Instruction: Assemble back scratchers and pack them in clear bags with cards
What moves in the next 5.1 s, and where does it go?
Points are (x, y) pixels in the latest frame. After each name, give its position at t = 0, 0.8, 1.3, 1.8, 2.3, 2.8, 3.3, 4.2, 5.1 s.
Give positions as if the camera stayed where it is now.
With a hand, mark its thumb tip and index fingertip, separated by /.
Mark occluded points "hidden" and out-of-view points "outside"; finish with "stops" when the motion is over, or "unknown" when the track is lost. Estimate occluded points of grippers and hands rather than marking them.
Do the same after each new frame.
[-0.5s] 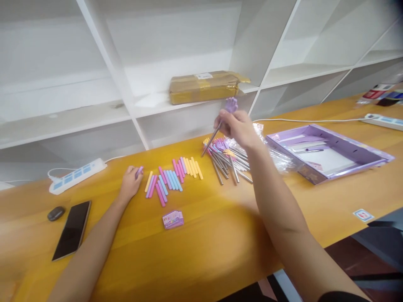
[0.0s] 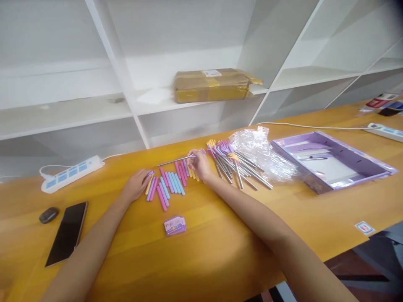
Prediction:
telescopic metal rod with purple claw: (181, 159) (180, 166) (198, 206) (200, 207) (200, 206) (198, 207) (196, 209) (189, 232) (191, 238)
purple handle grip: (147, 176) (149, 181) (158, 230) (162, 229) (162, 227) (162, 227) (160, 228) (160, 243) (165, 242)
left hand: (151, 176)/(153, 174) (154, 179)/(157, 175) (161, 230)/(168, 217) (165, 230)/(172, 219) (165, 227)/(171, 218) (165, 227)/(169, 221) (165, 228)/(169, 223) (158, 257)/(163, 241) (170, 243)/(175, 230)
right hand: (192, 150)/(190, 156) (189, 154)/(188, 161) (214, 192)/(212, 200) (213, 192)/(210, 199) (211, 192)/(209, 199) (208, 195)/(208, 202) (207, 197)/(206, 206) (196, 224)/(194, 239) (190, 240)/(177, 241)

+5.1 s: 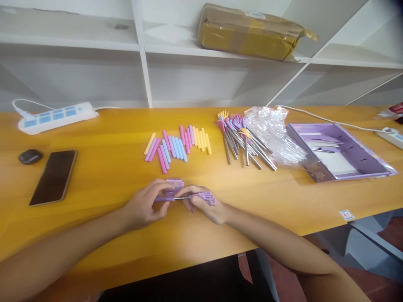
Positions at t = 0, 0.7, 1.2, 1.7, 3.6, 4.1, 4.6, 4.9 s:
telescopic metal rod with purple claw: (190, 197) (181, 176) (181, 178) (182, 178) (257, 168) (246, 164) (228, 160) (189, 167)
purple handle grip: (162, 199) (157, 190) (158, 190) (159, 190) (158, 195) (153, 190) (154, 188) (156, 188)
left hand: (166, 200)/(173, 189) (163, 190)/(168, 184) (163, 191)/(169, 185) (165, 189)/(172, 183) (167, 194)/(175, 192) (164, 191)/(162, 199) (165, 188)/(168, 192) (167, 188)/(172, 190)
right hand: (191, 199)/(176, 198) (253, 139)/(250, 137) (274, 145)/(291, 143) unknown

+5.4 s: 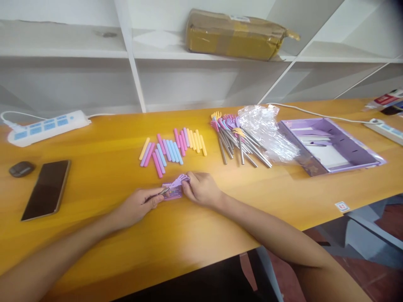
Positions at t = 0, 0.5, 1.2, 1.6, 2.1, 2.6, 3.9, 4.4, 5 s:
telescopic metal rod with purple claw: (174, 185) (177, 185) (177, 183) (178, 181) (230, 166) (245, 166) (175, 191) (175, 189) (176, 187)
left hand: (164, 197)/(166, 202) (166, 197)/(171, 196) (166, 196)/(169, 200) (166, 195)/(169, 197) (166, 199)/(177, 188) (166, 204)/(173, 203) (166, 201)/(165, 208) (166, 201)/(165, 207) (165, 200)/(173, 198)
right hand: (182, 181)/(187, 184) (182, 178)/(186, 185) (185, 176)/(190, 181) (187, 172)/(191, 179) (298, 132)/(303, 144) (349, 108)/(344, 129) (177, 181)/(178, 194) (182, 178)/(179, 192) (183, 174)/(187, 189)

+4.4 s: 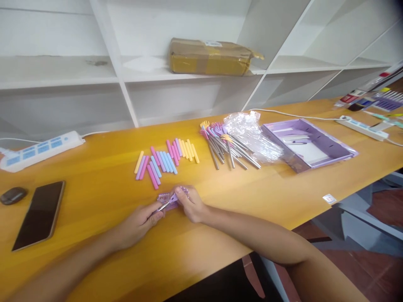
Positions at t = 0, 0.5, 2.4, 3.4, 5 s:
telescopic metal rod with purple claw: (172, 200) (172, 197) (200, 172) (153, 180) (157, 179)
purple handle grip: (152, 215) (151, 213) (152, 213) (141, 217) (142, 215)
left hand: (163, 212)/(164, 219) (163, 211)/(171, 209) (164, 210)/(168, 215) (154, 194)/(151, 203) (153, 198)/(156, 202)
right hand: (176, 188)/(176, 202) (178, 184)/(184, 198) (231, 122)/(238, 143) (189, 147)/(198, 147) (285, 112)/(283, 109)

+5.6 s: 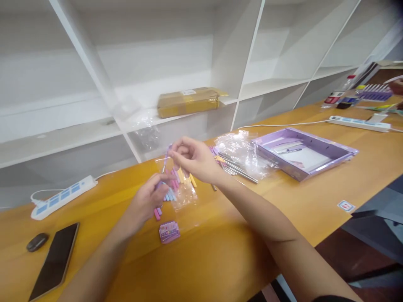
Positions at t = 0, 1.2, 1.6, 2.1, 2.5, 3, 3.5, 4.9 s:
telescopic metal rod with purple claw: (166, 159) (201, 124) (167, 177) (164, 179) (157, 178) (121, 166) (115, 168) (118, 149)
purple handle grip: (160, 185) (178, 154) (191, 181) (189, 181) (183, 179) (159, 177) (158, 176) (140, 173)
clear plastic bag: (165, 159) (143, 150) (94, 151) (80, 156) (98, 153) (42, 155) (75, 163) (124, 156)
left hand: (168, 185)/(174, 182) (164, 178)/(165, 186) (126, 167)/(132, 173) (127, 171)/(133, 177) (150, 180)/(151, 176) (110, 163)/(114, 163) (139, 170)/(144, 170) (156, 178)/(158, 174)
right hand: (165, 152)/(173, 154) (192, 129)/(182, 130) (173, 182)/(186, 192) (170, 182)/(159, 177) (166, 181)/(157, 157) (164, 185)/(174, 193) (163, 184)/(172, 188) (162, 190)/(163, 190)

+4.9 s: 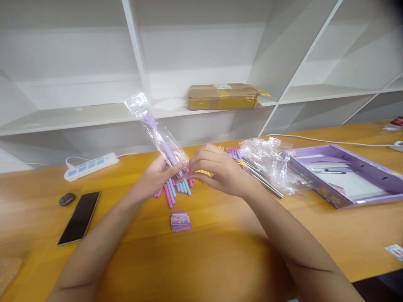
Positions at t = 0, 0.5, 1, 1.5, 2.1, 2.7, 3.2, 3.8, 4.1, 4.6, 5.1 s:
telescopic metal rod with purple claw: (154, 128) (158, 128) (150, 126) (149, 126) (155, 128) (170, 144) (181, 148) (172, 199) (172, 209) stops
purple handle grip: (171, 157) (176, 161) (174, 158) (176, 162) (183, 168) (190, 178) (193, 187) (171, 234) (171, 241) (170, 245) (171, 244)
clear plastic bag: (159, 136) (161, 134) (153, 127) (153, 131) (158, 134) (176, 156) (182, 161) (170, 215) (170, 220) stops
left hand: (186, 165)/(186, 161) (190, 179)/(186, 167) (188, 176)/(186, 165) (191, 181)/(188, 177) (191, 181)/(184, 197) (193, 189)/(182, 205) (193, 192)/(181, 202) (181, 172)/(179, 164) (183, 175)/(178, 175) (176, 167)/(179, 165) (173, 169)/(177, 177)
right hand: (190, 178)/(190, 178) (190, 171)/(193, 174) (188, 169)/(194, 160) (186, 179)/(191, 185) (189, 172)/(199, 188) (186, 172)/(189, 173) (184, 174)/(184, 171) (170, 233)/(183, 224) (180, 226)/(185, 216) (184, 217)/(183, 211) (189, 216)/(192, 214)

